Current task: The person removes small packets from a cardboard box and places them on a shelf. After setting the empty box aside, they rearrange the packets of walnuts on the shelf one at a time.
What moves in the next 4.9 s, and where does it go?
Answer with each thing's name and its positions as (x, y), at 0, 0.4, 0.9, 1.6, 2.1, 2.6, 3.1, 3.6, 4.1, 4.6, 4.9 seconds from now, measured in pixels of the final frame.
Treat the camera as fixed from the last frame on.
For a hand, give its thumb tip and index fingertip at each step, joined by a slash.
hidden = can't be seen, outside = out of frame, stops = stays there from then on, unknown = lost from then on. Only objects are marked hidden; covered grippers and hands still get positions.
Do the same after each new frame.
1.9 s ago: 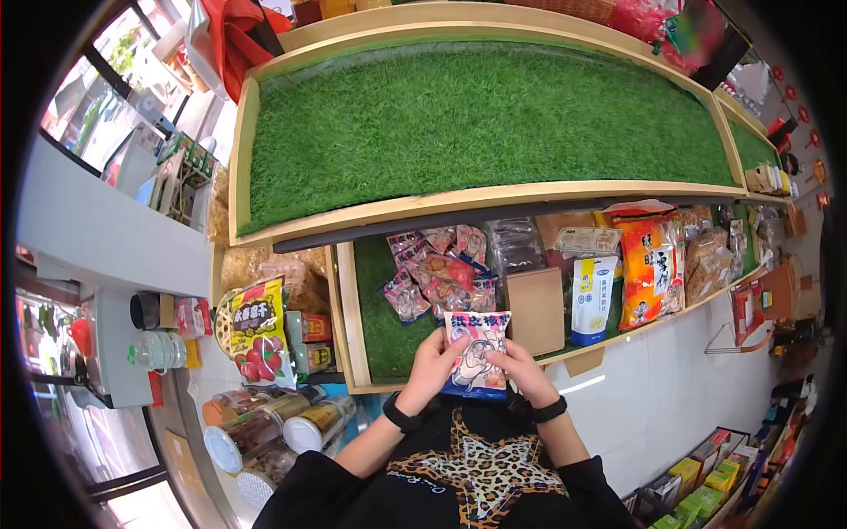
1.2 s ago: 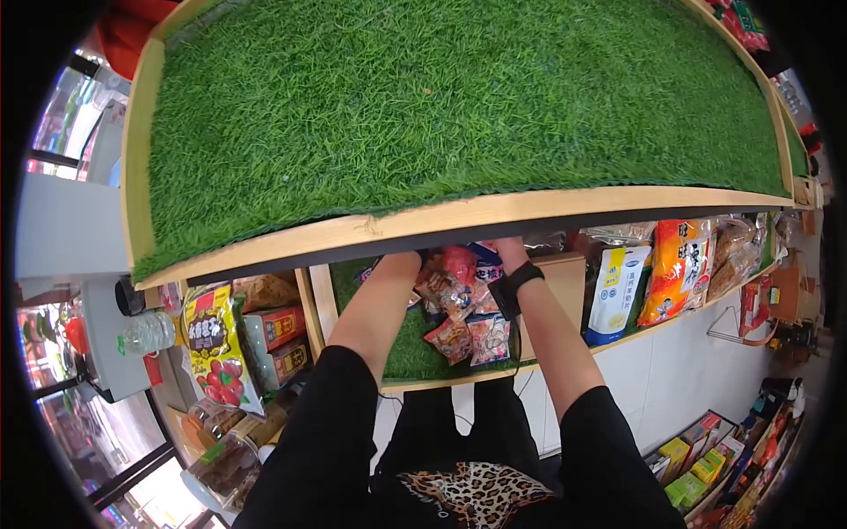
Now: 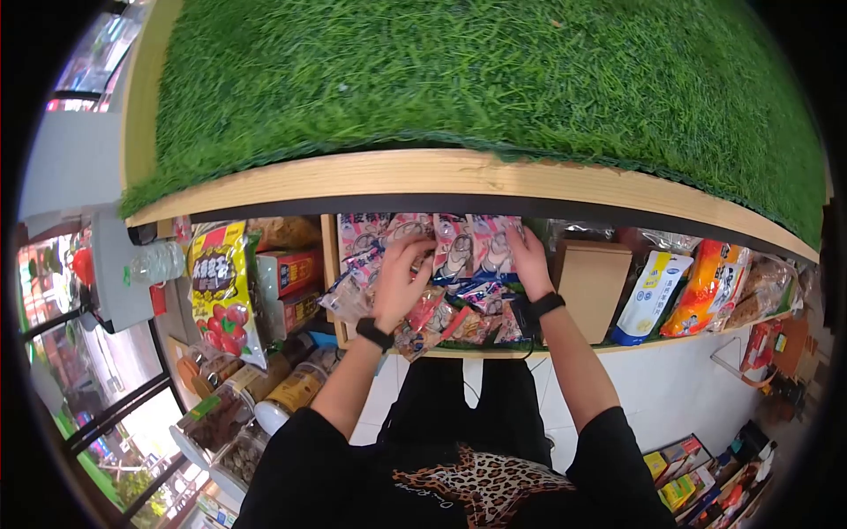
pink and blue walnut packet: (492, 245) (500, 304) (523, 329) (558, 279) (538, 207) (534, 201) (536, 201) (556, 209) stops
pink and blue walnut packet: hidden (515, 326) (515, 326) (515, 326) (515, 326) (515, 326) (512, 319) (577, 323) (603, 399) (587, 408) (598, 380)
left hand: (430, 262)/(430, 247) (375, 391)/(374, 384) (517, 331)/(510, 313) (540, 308)/(532, 285) (535, 197)/(529, 184) (513, 206)/(517, 176) (529, 227)/(533, 187) (554, 357)/(547, 316) (607, 415)/(598, 400) (588, 387)/(593, 382) (559, 372)/(585, 356)
right hand: (511, 229)/(506, 230) (519, 286)/(517, 280) (540, 288)/(529, 286) (578, 247)/(574, 233) (557, 263)/(559, 247) (546, 292)/(542, 285) (537, 317)/(535, 298) (616, 343)/(606, 335) (615, 427)/(615, 394) (631, 414)/(611, 409) (650, 384)/(625, 393)

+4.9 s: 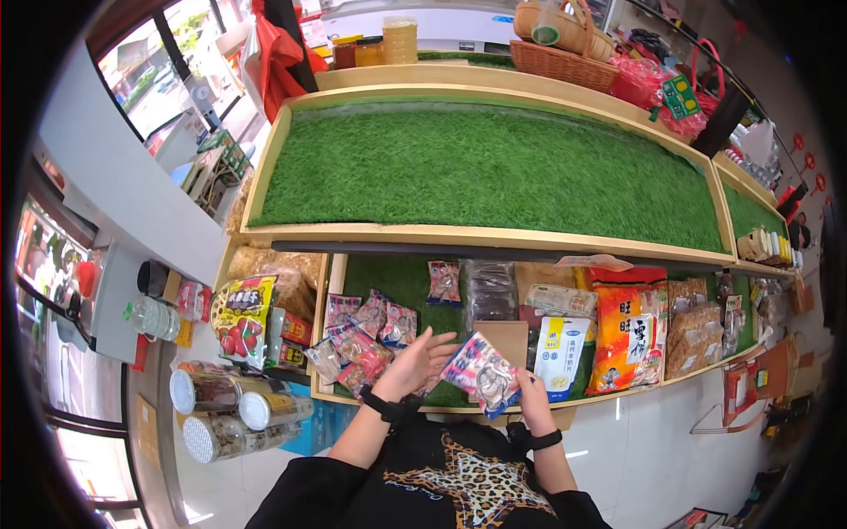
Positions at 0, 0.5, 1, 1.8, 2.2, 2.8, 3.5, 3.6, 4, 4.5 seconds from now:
pink and blue walnut packet: (483, 374) (449, 341) (445, 310) stops
pink and blue walnut packet: hidden hidden hidden (421, 360) (446, 350) (474, 372) (505, 392) (491, 393) (437, 395) (414, 402)
left hand: (431, 331)/(456, 339) (445, 352)/(445, 346) (435, 314)/(429, 307) (424, 379)/(422, 362) (449, 349)/(438, 340) (474, 366)/(472, 348) (510, 412)/(490, 378) (488, 402)/(478, 378) (430, 412)/(421, 387) (406, 412)/(401, 398)
right hand: (521, 369)/(507, 382) (464, 361)/(466, 355) (445, 327)/(459, 304) (434, 366)/(441, 355) (457, 347)/(459, 339) (515, 342)/(509, 357) (534, 372)/(525, 372) (504, 391)/(502, 371) (442, 400)/(445, 376) (422, 406)/(431, 389)

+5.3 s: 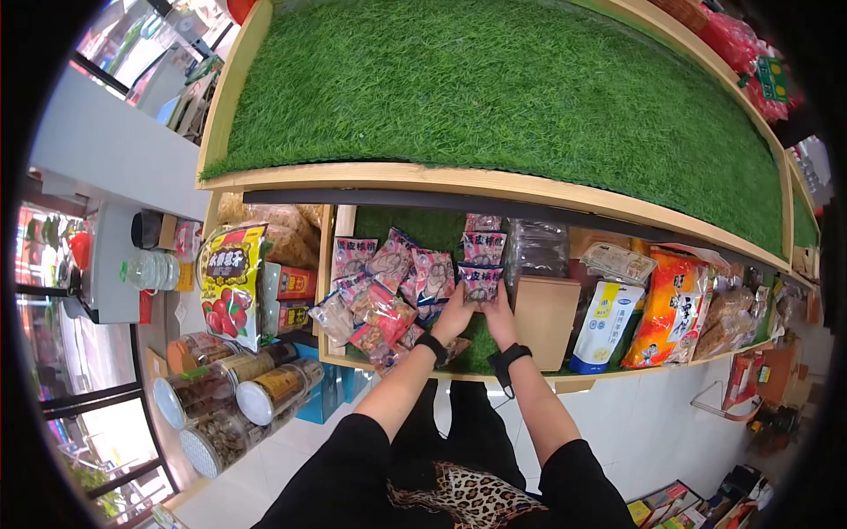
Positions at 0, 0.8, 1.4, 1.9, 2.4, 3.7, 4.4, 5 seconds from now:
pink and blue walnut packet: (433, 275) (433, 275) (433, 276) (433, 277) (457, 352) (452, 434) (466, 423) (478, 403)

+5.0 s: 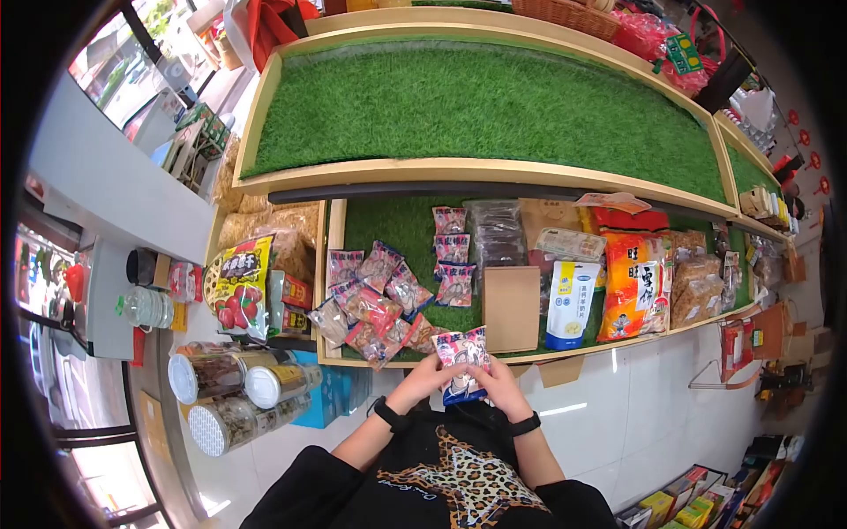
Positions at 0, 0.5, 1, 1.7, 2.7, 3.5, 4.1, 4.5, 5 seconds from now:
pink and blue walnut packet: (462, 365) (458, 343) (459, 301) (456, 309) (451, 299) stops
pink and blue walnut packet: (409, 291) (409, 291) (409, 291) (409, 291) (409, 291) (400, 290) (425, 345) (455, 381) (469, 354)
red and clear snack packet: (372, 307) (372, 307) (372, 307) (372, 307) (377, 324) (377, 319) (384, 308) stops
left hand: (457, 358)/(460, 354) (457, 354)/(446, 332) (450, 306)/(441, 298) (419, 340)/(411, 322) (365, 333)/(358, 322) (362, 348)/(345, 336) (420, 328)/(425, 323) (458, 364)/(462, 352) (464, 374)/(465, 352)
right hand: (470, 370)/(467, 365) (475, 348)/(478, 337) (466, 312)/(467, 299) (456, 322)/(479, 294) (445, 310)/(459, 288) (410, 303)/(421, 293) (443, 356)/(441, 343) (480, 358)/(476, 354) (486, 356)/(483, 343)

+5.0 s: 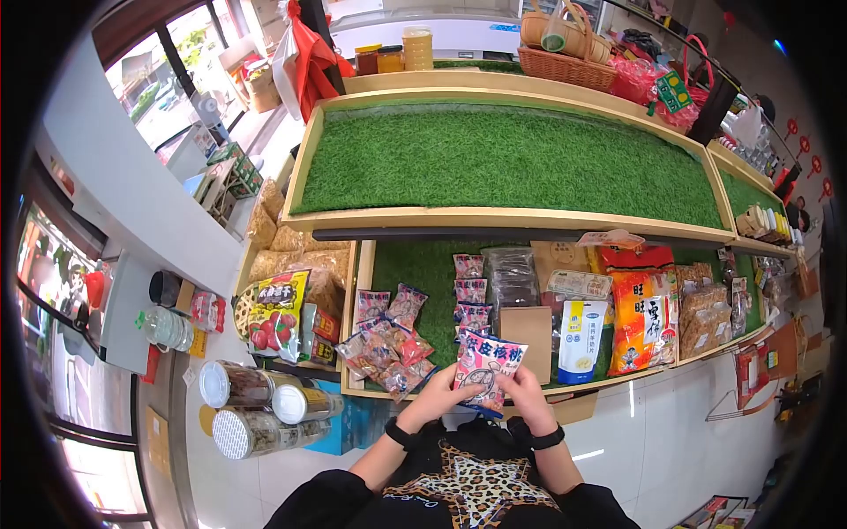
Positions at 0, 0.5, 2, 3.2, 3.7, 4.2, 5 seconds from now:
pink and blue walnut packet: (406, 305) (406, 305) (406, 305) (429, 315) (445, 358) (441, 374) (407, 370)
left hand: (481, 387)/(482, 371) (473, 392)/(473, 381) (469, 371)/(461, 355) (427, 331)/(423, 323) (441, 366)/(437, 358) (419, 355)/(423, 370) (399, 360)/(401, 368)
right hand: (500, 372)/(497, 362) (503, 372)/(492, 375) (480, 378)/(487, 359) (447, 346)/(452, 339) (443, 363)/(447, 350) (451, 359)/(444, 362) (418, 370)/(423, 363)

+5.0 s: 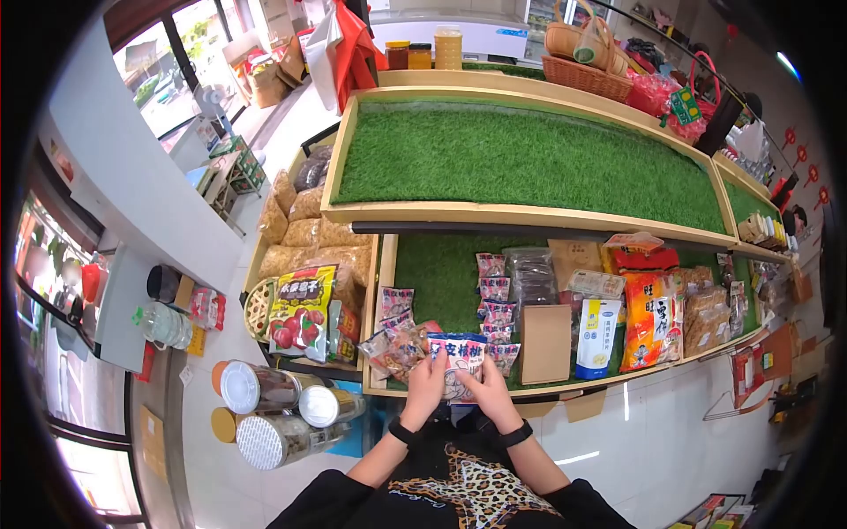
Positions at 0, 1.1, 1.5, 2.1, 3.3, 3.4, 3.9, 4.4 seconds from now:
pink and blue walnut packet: (457, 365) (458, 289) (458, 271) stops
pink and blue walnut packet: (394, 302) (394, 302) (394, 302) (406, 300) (443, 374) (441, 375) (451, 368) (457, 355)
left hand: (447, 356)/(445, 364) (454, 285)/(452, 280) (429, 298)/(424, 291) (395, 309)/(392, 308) (429, 339)/(438, 351) (425, 340)/(435, 351) (435, 351)/(445, 368) (442, 336)/(445, 352)
right hand: (468, 364)/(470, 358) (467, 285)/(467, 281) (457, 309)/(459, 303) (442, 330)/(440, 329) (454, 366)/(448, 371) (453, 366)/(448, 375) (464, 356)/(461, 368) (471, 338)/(466, 353)

